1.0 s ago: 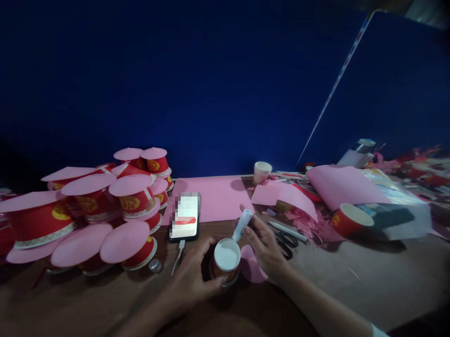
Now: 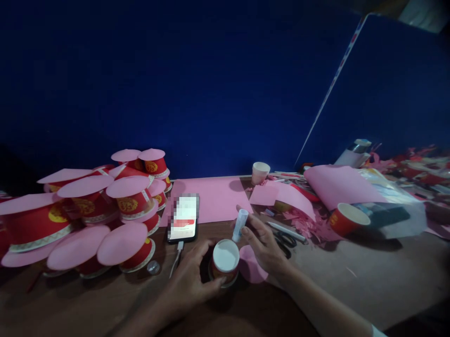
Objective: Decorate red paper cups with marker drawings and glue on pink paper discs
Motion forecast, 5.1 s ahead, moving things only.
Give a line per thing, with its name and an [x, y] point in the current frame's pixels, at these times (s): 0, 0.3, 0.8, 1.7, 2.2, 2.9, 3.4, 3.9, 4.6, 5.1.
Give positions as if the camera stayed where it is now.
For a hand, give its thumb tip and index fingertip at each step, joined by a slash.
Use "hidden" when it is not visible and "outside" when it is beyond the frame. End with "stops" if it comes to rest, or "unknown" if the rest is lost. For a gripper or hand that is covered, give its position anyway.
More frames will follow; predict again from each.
red paper cup: [225, 263] [225, 263] [225, 263] [213, 256] [212, 254] stops
white and blue glue tube: [240, 226] [238, 226] [241, 226] [248, 223] [249, 225] [239, 260] [236, 260] [244, 253] [241, 262] [241, 258]
left hand: [226, 274]/[225, 246] [227, 273]/[227, 245] [226, 274]/[225, 245] [211, 272]/[209, 224] [211, 266]/[209, 226] [220, 260]/[211, 240] [220, 261]/[208, 243] [224, 266]/[211, 234] [223, 262]/[214, 240] [220, 260]/[211, 240]
right hand: [243, 227]/[239, 206] [241, 227]/[238, 207] [244, 227]/[240, 208] [247, 222]/[251, 217] [246, 230]/[247, 220] [231, 268]/[239, 256] [229, 268]/[232, 255] [238, 257]/[242, 250] [235, 265]/[236, 259] [234, 261]/[237, 258]

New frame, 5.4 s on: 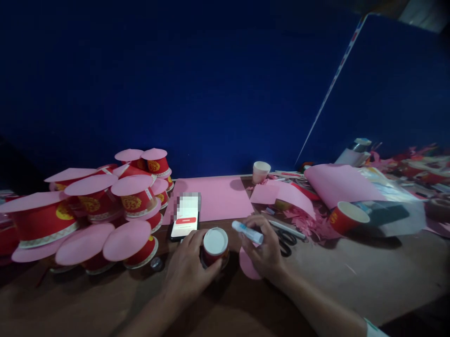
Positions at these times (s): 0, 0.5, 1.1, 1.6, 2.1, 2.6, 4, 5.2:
red paper cup: [215, 248] [216, 249] [216, 251] [224, 248] stops
white and blue glue tube: [247, 232] [246, 222] stops
pink paper disc: [249, 263] [249, 263] [255, 269] [262, 288] [247, 299] [231, 255] [222, 233] [221, 235]
left hand: [221, 255]/[213, 234] [220, 253]/[214, 229] [216, 250]/[200, 216] [199, 257]/[195, 234] [238, 309]/[235, 308] [215, 255]/[211, 265] [214, 222]/[206, 235] [223, 216]/[215, 222]
right hand: [245, 235]/[248, 230] [245, 222]/[247, 219] [262, 284]/[249, 257] [266, 302]/[255, 272] [253, 315]/[244, 277] [241, 248]/[236, 241] [226, 220]/[226, 218] [225, 220]/[224, 217]

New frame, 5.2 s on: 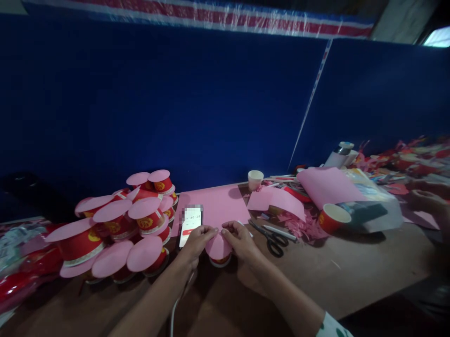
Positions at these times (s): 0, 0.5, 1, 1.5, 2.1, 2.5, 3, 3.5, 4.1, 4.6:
red paper cup: [220, 258] [220, 258] [220, 258] [219, 263] [221, 264] [225, 268] stops
left hand: [221, 228]/[215, 232] [223, 230]/[217, 232] [207, 234]/[207, 238] [209, 270]/[217, 252] [214, 271]/[223, 257] [215, 277]/[223, 260] [213, 274]/[221, 257] stops
right hand: [223, 231]/[222, 227] [222, 229]/[221, 225] [233, 241]/[230, 228] [224, 262]/[224, 237] [221, 264]/[224, 241] [220, 265]/[224, 245] [222, 263]/[228, 241] stops

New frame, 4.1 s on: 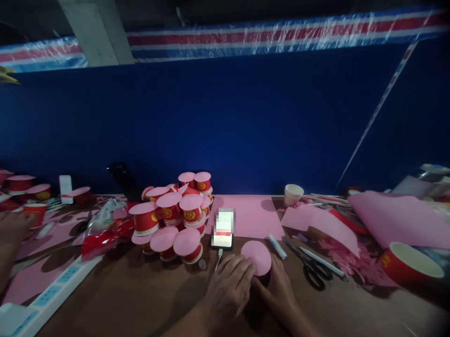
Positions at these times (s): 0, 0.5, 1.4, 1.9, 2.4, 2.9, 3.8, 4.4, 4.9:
red paper cup: [260, 276] [258, 277] [261, 280] [252, 275] [254, 265] [254, 271] [156, 240] [160, 231] [161, 230]
pink paper disc: [256, 257] [256, 259] [256, 261] [256, 261] [271, 265] [270, 262] [148, 225] [158, 218] [157, 218]
right hand: [255, 273]/[262, 251] [253, 274]/[262, 253] [254, 276]/[261, 256] [254, 274]/[262, 255] [259, 278]/[274, 252] [263, 282]/[274, 255] [259, 286]/[258, 261] stops

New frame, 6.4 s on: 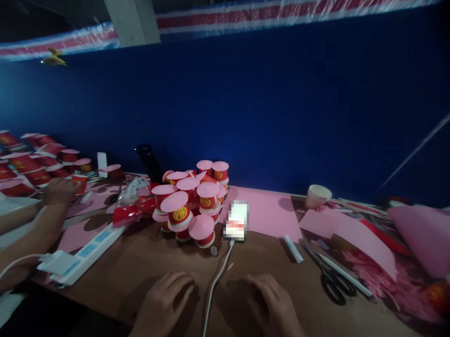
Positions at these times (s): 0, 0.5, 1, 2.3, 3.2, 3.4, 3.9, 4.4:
small clear glue cap: [214, 251] [214, 251] [214, 251] [252, 250] [208, 280] [195, 284] [201, 282] hidden
left hand: [188, 287]/[193, 280] [195, 272]/[201, 267] [197, 270]/[203, 263] [249, 254]/[250, 244] [206, 285]/[211, 274] [193, 289]/[198, 278] [199, 287]/[203, 274] [234, 283]/[239, 252]

